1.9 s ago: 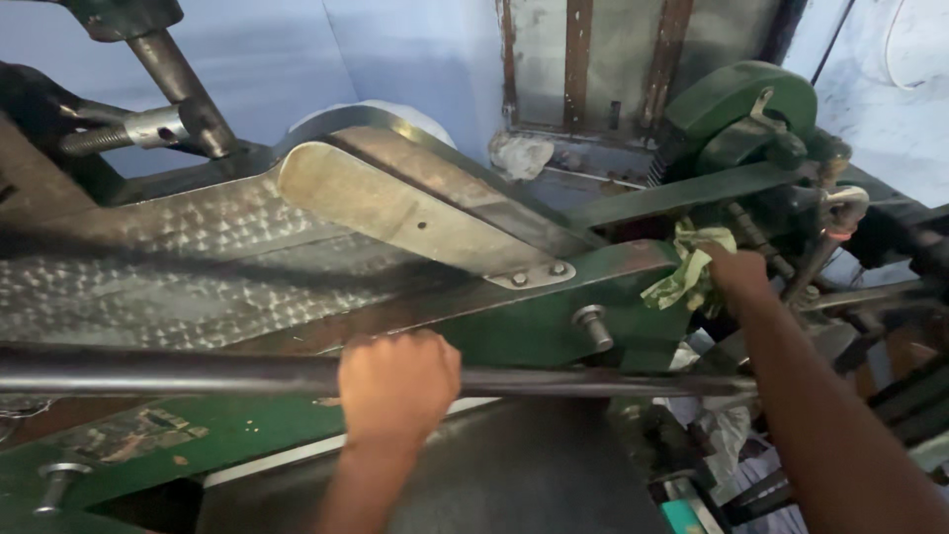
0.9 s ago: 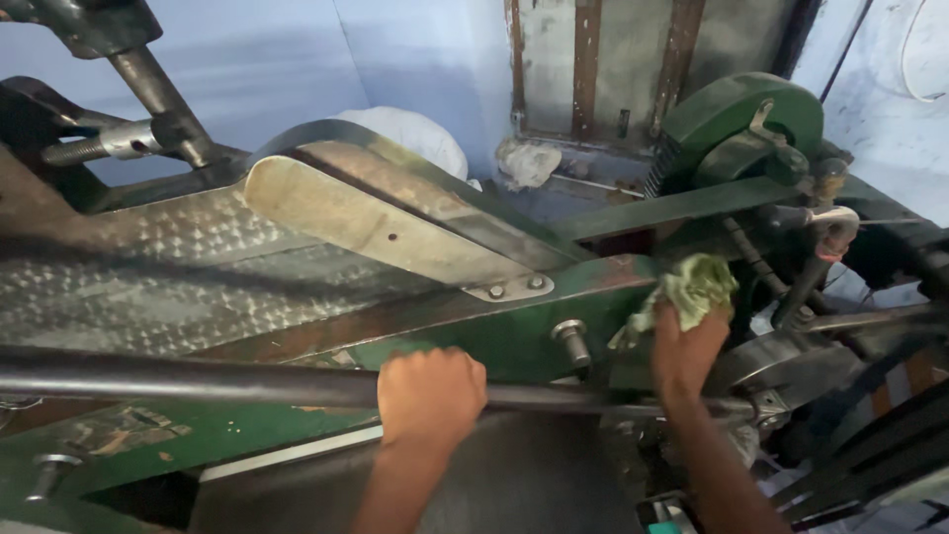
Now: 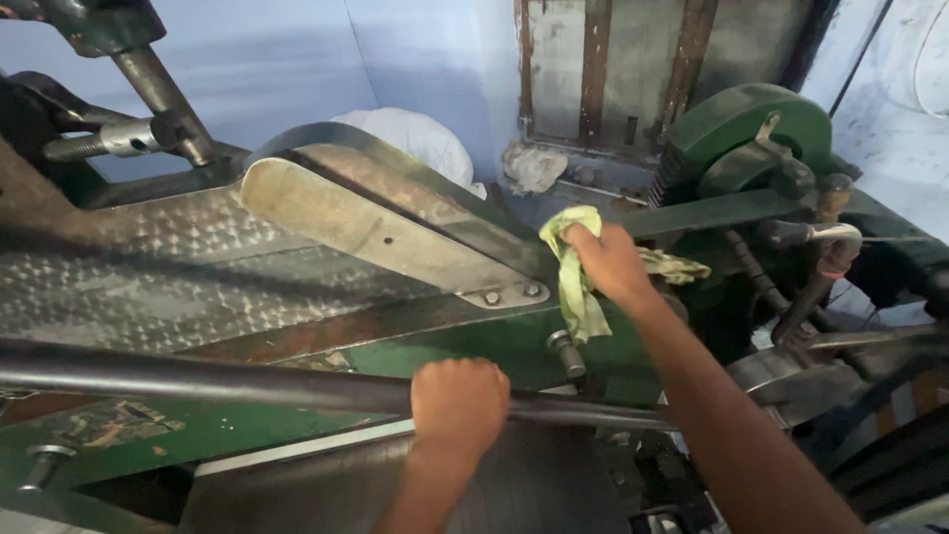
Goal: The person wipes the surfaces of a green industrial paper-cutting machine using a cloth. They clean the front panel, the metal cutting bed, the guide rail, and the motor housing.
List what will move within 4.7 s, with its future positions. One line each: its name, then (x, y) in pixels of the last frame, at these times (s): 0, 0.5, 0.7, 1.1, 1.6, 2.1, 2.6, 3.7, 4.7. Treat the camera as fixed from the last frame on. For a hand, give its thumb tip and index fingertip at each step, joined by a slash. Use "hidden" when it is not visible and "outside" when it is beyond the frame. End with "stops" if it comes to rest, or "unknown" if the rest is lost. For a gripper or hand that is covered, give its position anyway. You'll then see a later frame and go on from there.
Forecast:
green patterned cloth: (574, 267) (544, 251) (561, 258) (627, 230) (672, 219) (701, 223) (709, 239) (799, 182) (890, 174)
left hand: (496, 370)/(483, 390) (503, 372)/(486, 394) (502, 370)/(485, 391) (498, 370)/(481, 388) (500, 367)/(482, 389) (498, 371)/(481, 385) (502, 368)/(481, 374) (614, 342)/(614, 301) (652, 311)/(640, 292)
right hand: (571, 231)/(568, 242) (530, 214)/(543, 226) (556, 227)/(569, 211) (635, 212)/(651, 200) (680, 202)/(691, 186) (708, 216)/(730, 208) (708, 236)/(726, 221) (791, 210)/(842, 154) (937, 137)/outside

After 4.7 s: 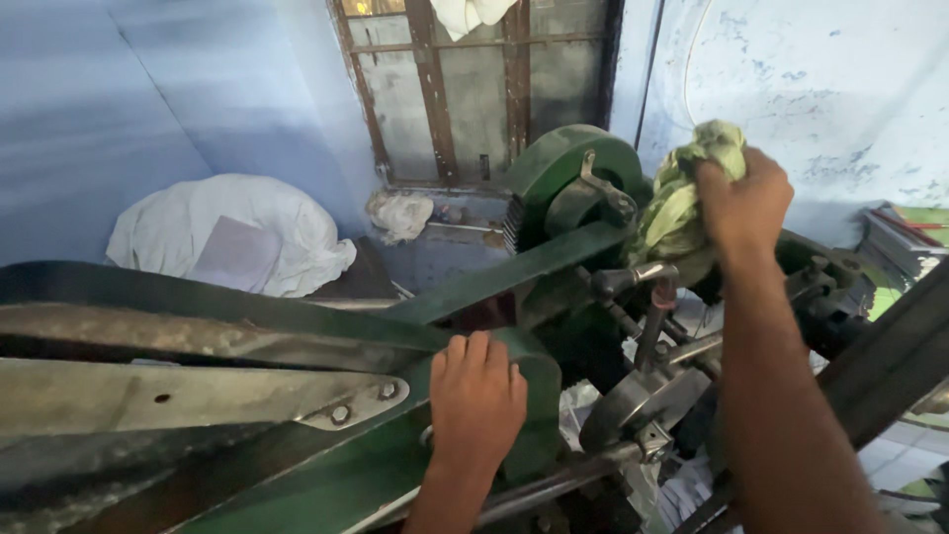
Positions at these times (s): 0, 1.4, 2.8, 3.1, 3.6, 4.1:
green patterned cloth: (684, 196) (589, 192) (589, 207) (595, 206) (568, 135) (524, 194)
left hand: (518, 372)/(503, 355) (520, 367)/(508, 357) (571, 293)/(568, 277) (570, 300)/(568, 284) (584, 287)/(579, 276) (589, 291)/(579, 279)
right hand: (708, 162)/(718, 161) (582, 212)/(612, 172) (598, 193)/(609, 185) (610, 185)/(621, 184) (575, 143)/(583, 103) (536, 192)/(518, 168)

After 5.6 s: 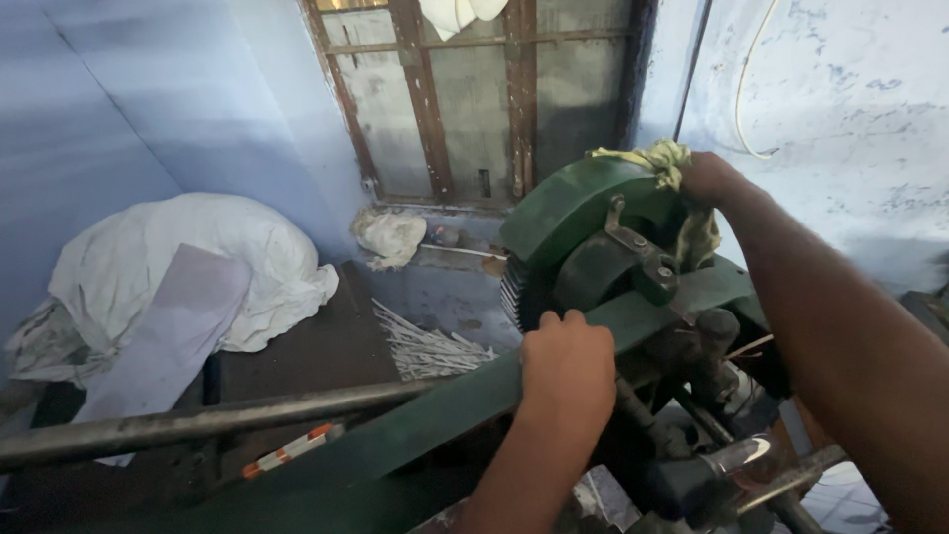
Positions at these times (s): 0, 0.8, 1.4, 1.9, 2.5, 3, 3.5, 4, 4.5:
green patterned cloth: (667, 171) (693, 222) (694, 232) (674, 255) (690, 267) (669, 270) (590, 294) (578, 300) (559, 304)
left hand: (597, 376)/(589, 358) (594, 363)/(591, 348) (586, 361)/(583, 345) (579, 357)/(578, 343) (576, 352)/(576, 342) (574, 354)/(572, 341) (575, 359)/(575, 343) (572, 337)/(572, 335) (582, 368)/(574, 326)
right hand: (672, 187)/(669, 180) (705, 246)/(705, 238) (702, 265)/(713, 250) (690, 272)/(698, 273) (680, 284)/(699, 282) (653, 290)/(667, 276) (575, 310)/(582, 296) (567, 321)/(573, 303) (556, 316)/(568, 300)

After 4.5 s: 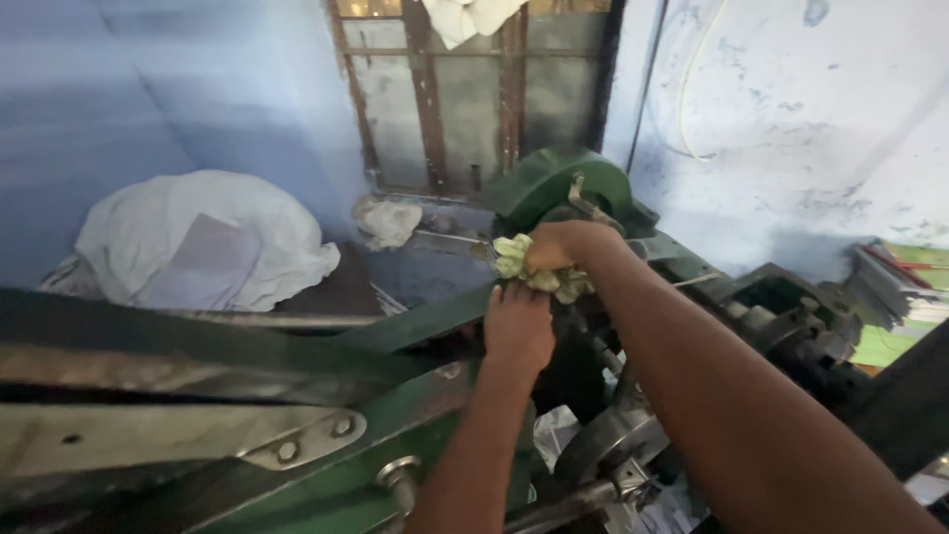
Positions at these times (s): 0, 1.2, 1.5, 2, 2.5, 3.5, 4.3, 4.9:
green patterned cloth: (531, 266) (452, 322) (442, 318) (434, 337) (363, 359) outside outside outside
left hand: (548, 319)/(542, 285) (462, 414)/(443, 375) (418, 431)/(409, 404) (384, 470)/(381, 444) (328, 484)/(308, 440) (104, 495)/outside outside outside
right hand: (528, 273)/(538, 265) (446, 334)/(449, 320) (431, 344)/(427, 327) (433, 378)/(427, 353) (367, 390)/(358, 360) (129, 305)/(116, 221) outside outside/(10, 235)

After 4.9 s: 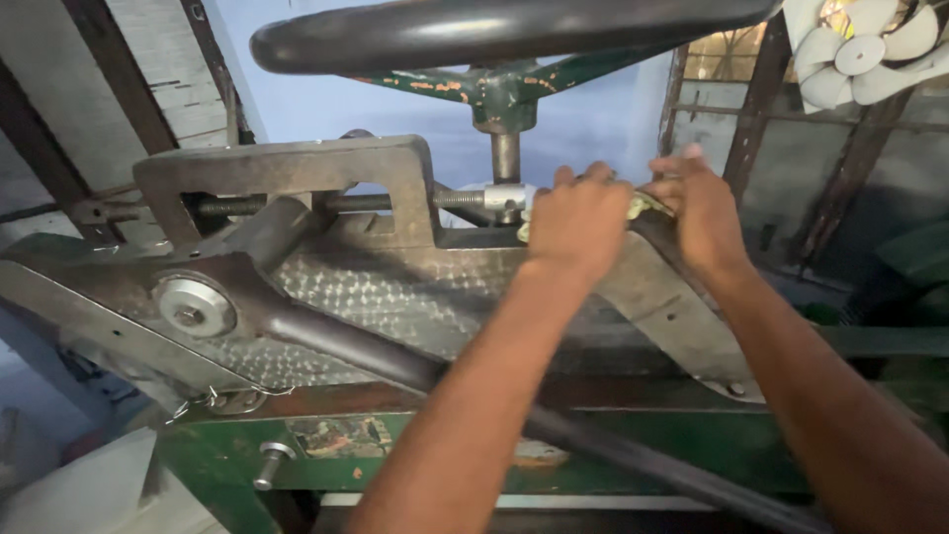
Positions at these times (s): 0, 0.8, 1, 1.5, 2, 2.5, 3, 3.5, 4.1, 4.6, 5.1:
green patterned cloth: (593, 208) (520, 217) (520, 219) (503, 234) (478, 182) (461, 177) (423, 168) (367, 161) (317, 169) (277, 169) (212, 170)
left hand: (611, 212)/(619, 203) (556, 258)/(553, 251) (538, 258)/(540, 252) (437, 247)/(447, 252) (428, 179)/(466, 111) (413, 156)/(442, 133) (371, 151)/(395, 121) (305, 155)/(330, 124) (263, 157)/(286, 129) (239, 153)/(259, 127) (244, 215)/(207, 126)
right hand: (691, 155)/(654, 168) (654, 159)/(640, 186) (651, 159)/(639, 189) (656, 162)/(644, 196) (648, 166)/(642, 200) (652, 161)/(638, 207) (649, 177)/(648, 213) (569, 169)/(587, 180) (321, 137)/(361, 89) (306, 173)/(335, 151) (241, 172)/(259, 172)

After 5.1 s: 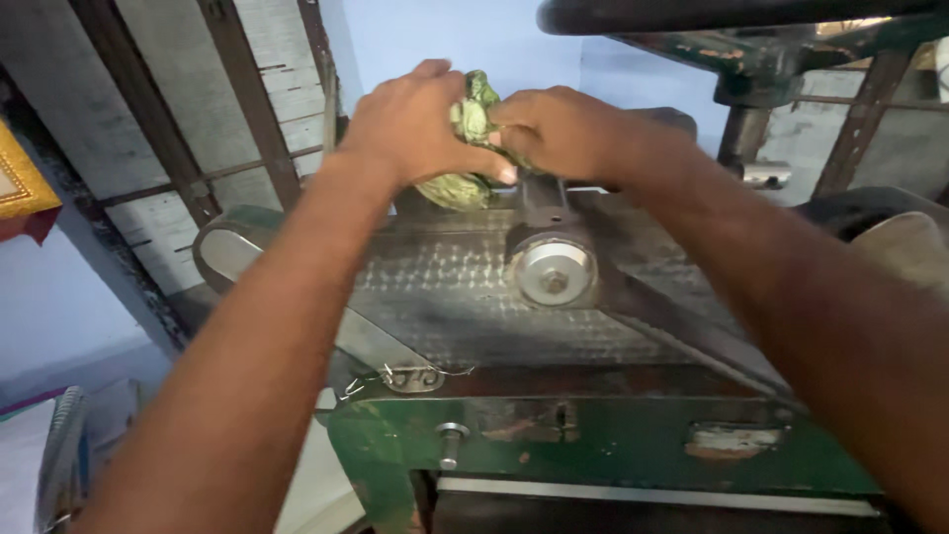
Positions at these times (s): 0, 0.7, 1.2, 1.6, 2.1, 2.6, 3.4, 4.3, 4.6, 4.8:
green patterned cloth: (469, 136) (462, 132) (420, 141) (383, 180) (384, 211) (396, 220) (333, 224) (263, 197) stops
left hand: (508, 182)/(461, 91) (450, 103)/(440, 93) (402, 130)/(382, 109) (395, 228)/(386, 181) (411, 257)/(398, 220) (418, 232)/(392, 229) (347, 228)/(314, 230) (286, 201)/(256, 201) (289, 201)/(262, 198) (291, 202)/(261, 193)
right hand: (503, 138)/(506, 141) (549, 60)/(544, 74) (522, 84)/(539, 86) (519, 99)/(543, 96) (512, 104)/(538, 103) (516, 109)/(539, 104) (509, 109)/(543, 100) (527, 114)/(560, 118) (519, 111)/(531, 111) (505, 114)/(528, 122)

